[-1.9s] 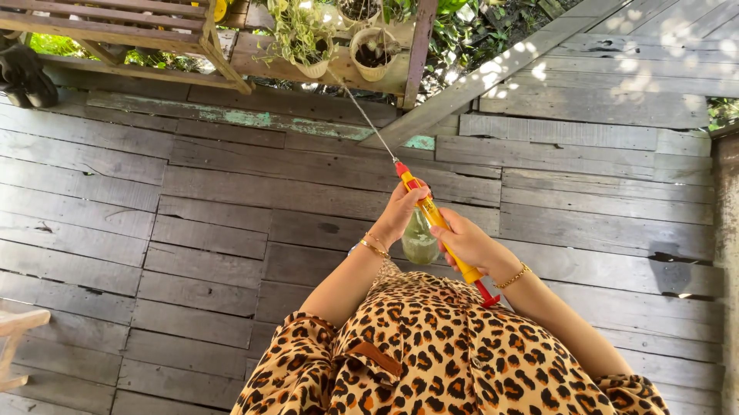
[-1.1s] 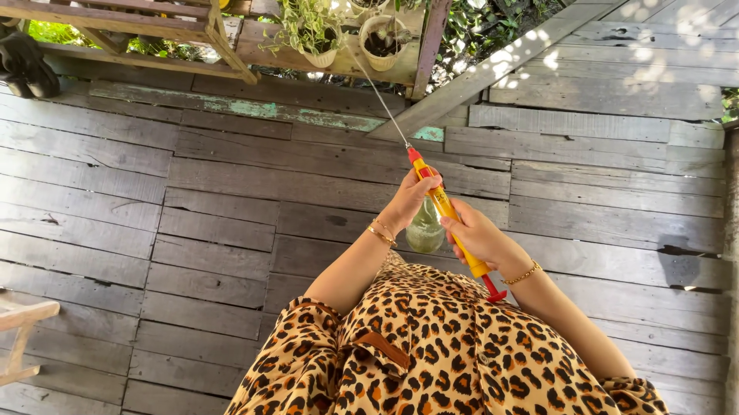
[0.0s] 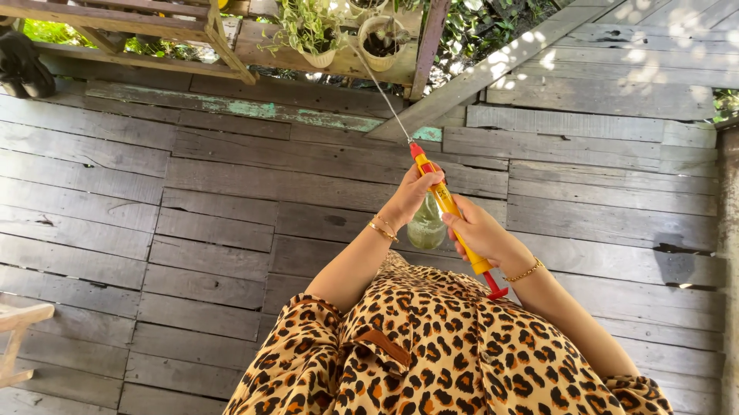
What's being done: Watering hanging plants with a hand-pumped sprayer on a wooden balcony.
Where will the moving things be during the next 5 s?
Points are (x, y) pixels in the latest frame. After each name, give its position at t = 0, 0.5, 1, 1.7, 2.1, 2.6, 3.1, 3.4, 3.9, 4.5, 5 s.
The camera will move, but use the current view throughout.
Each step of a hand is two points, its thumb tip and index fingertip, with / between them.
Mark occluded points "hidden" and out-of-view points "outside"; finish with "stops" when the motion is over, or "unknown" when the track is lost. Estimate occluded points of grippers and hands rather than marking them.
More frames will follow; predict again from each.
yellow and red pump sprayer with bottle: (446, 204) (436, 204) (441, 204) (446, 204) (448, 201) (451, 199) (423, 178) (407, 167) (430, 181) (407, 165) (425, 183)
left hand: (440, 174)/(440, 170) (429, 173)/(430, 169) (434, 172)/(435, 168) (442, 173)/(442, 169) (441, 168)/(444, 164) (448, 172)/(443, 167) (398, 148)/(395, 145) (377, 138)/(374, 136) (405, 154)/(401, 152) (373, 138)/(373, 134) (397, 156)/(394, 154)
right hand: (444, 217)/(440, 210) (435, 216)/(431, 208) (439, 215)/(436, 202) (445, 216)/(439, 207) (445, 216)/(440, 200) (466, 231)/(458, 204) (508, 224)/(499, 209) (566, 209)/(548, 206) (523, 197)/(506, 199) (580, 203)/(560, 205) (512, 200)/(497, 202)

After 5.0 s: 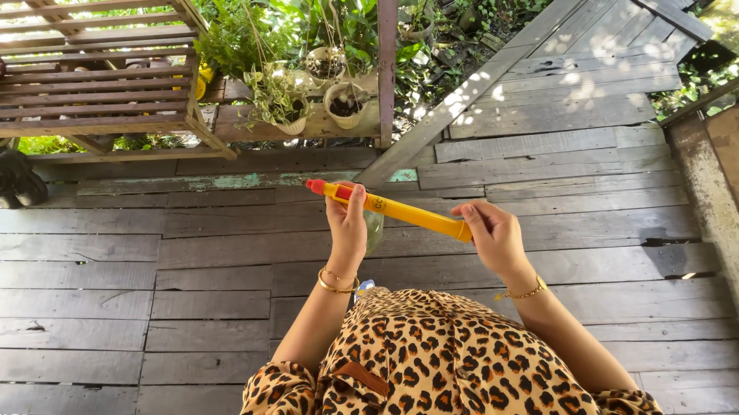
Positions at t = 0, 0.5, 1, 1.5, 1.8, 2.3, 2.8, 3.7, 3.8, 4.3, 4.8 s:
yellow and red pump sprayer with bottle: (386, 207) (361, 200) (373, 204) (377, 209) (356, 201) (352, 204) (359, 208) (358, 207) (360, 208) (369, 209) (405, 215)
left hand: (356, 188)/(354, 187) (326, 183)/(326, 182) (341, 187)/(340, 186) (346, 188)/(344, 188) (321, 184)/(320, 183) (317, 188)/(316, 187) (326, 191)/(325, 190) (327, 189)/(323, 188) (328, 189)/(325, 189) (348, 184)/(344, 181) (396, 185)/(393, 182)
right hand: (465, 207)/(454, 212) (519, 197)/(503, 202) (484, 204)/(473, 209) (459, 215)/(449, 220) (503, 199)/(490, 201) (483, 201)/(473, 202) (447, 210)/(440, 211) (436, 202)/(424, 207) (433, 201)/(422, 207) (425, 225)/(410, 231) (406, 218)/(404, 222)

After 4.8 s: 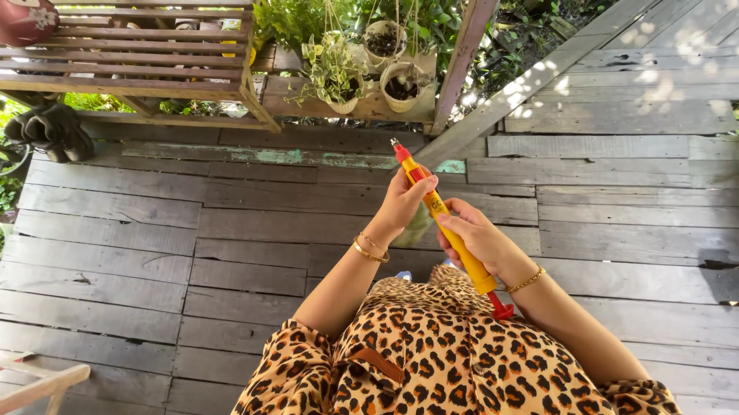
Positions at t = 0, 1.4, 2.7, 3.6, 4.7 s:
yellow and red pump sprayer with bottle: (439, 211) (439, 187) (438, 194) (436, 190) (438, 186)
left hand: (432, 179)/(430, 176) (434, 162)/(433, 159) (431, 168)/(431, 165) (429, 162)/(428, 159) (433, 160)/(432, 157)
right hand: (441, 214)/(437, 218) (439, 186)/(436, 193) (438, 195)/(433, 199) (435, 191)/(432, 197) (438, 188)/(434, 194)

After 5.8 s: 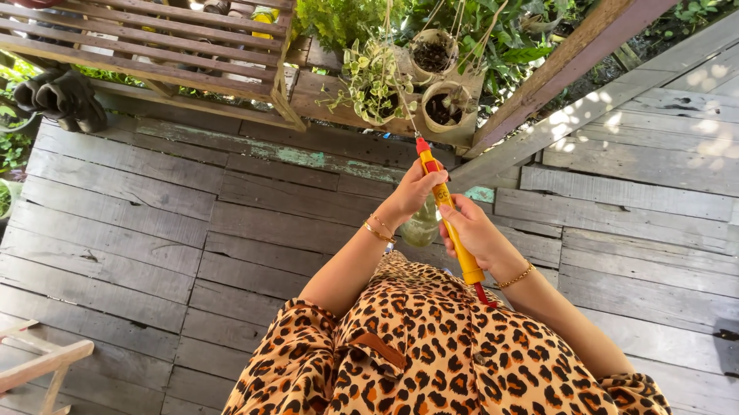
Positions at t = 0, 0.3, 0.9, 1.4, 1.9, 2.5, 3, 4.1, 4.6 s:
yellow and red pump sprayer with bottle: (445, 203) (441, 198) (445, 197) (449, 206) (444, 205) (410, 196) (361, 198) (303, 229) (270, 227)
left hand: (443, 172)/(442, 167) (438, 168)/(436, 164) (445, 168)/(444, 163) (450, 176)/(448, 172) (438, 172)/(439, 167) (387, 170)/(380, 166) (329, 180)/(327, 179) (271, 216)/(268, 214) (228, 216)/(229, 216)
right hand: (443, 206)/(437, 208) (438, 202)/(434, 205) (444, 202)/(438, 203) (448, 209)/(444, 212) (447, 211)/(436, 206) (466, 232)/(462, 220) (487, 194)/(474, 196) (379, 214)/(374, 211) (414, 189)/(406, 194)

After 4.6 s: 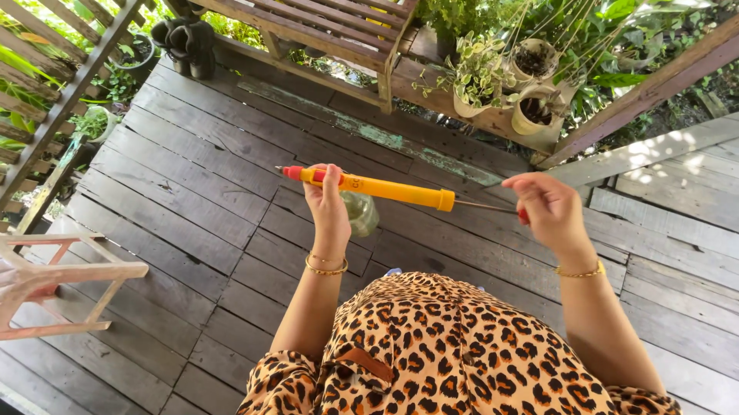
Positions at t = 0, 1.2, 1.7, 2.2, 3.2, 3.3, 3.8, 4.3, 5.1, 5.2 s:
yellow and red pump sprayer with bottle: (366, 187) (384, 179) (399, 185) (387, 178) (387, 174) (392, 176) (409, 179) (388, 169) (406, 175) (395, 169)
left hand: (329, 167)/(328, 168) (351, 159)/(348, 156) (370, 164)/(367, 162) (354, 157)/(352, 156) (356, 151)/(352, 150) (361, 153)/(359, 152) (378, 154)/(375, 154) (356, 145)/(352, 146) (377, 150)/(372, 149) (365, 146)/(362, 146)
right hand: (520, 183)/(508, 187) (521, 190)/(513, 191) (489, 189)/(482, 190) (512, 189)/(507, 189) (534, 189)/(526, 188) (517, 195)/(511, 193) (496, 189)/(494, 187) (536, 187)/(528, 186) (503, 190)/(494, 190) (534, 185)/(521, 186)

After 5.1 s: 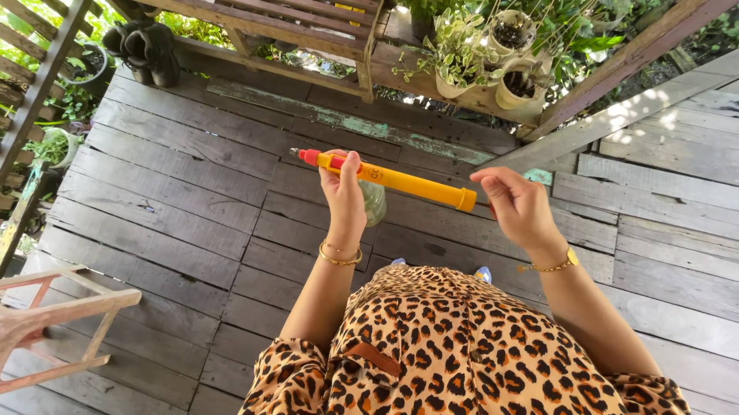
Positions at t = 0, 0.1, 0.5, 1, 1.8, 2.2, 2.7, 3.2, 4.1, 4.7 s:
yellow and red pump sprayer with bottle: (385, 178) (372, 173) (376, 178) (400, 183) (473, 195) (539, 230) (558, 256) (537, 256) (520, 245) (524, 240)
left hand: (350, 155)/(346, 155) (337, 153)/(334, 153) (343, 160)/(339, 159) (370, 161)/(362, 160) (463, 160)/(457, 153) (540, 195)/(538, 190) (569, 217)/(569, 213) (545, 220)/(541, 217) (522, 215)/(519, 212) (526, 205)/(523, 202)
right hand: (484, 180)/(475, 180) (514, 171)/(501, 172) (498, 176)/(492, 168) (478, 181)/(471, 178) (515, 239)/(499, 239) (555, 264)/(532, 256) (565, 278)/(548, 279) (548, 275)/(529, 276) (530, 262)/(516, 266) (534, 252)/(518, 256)

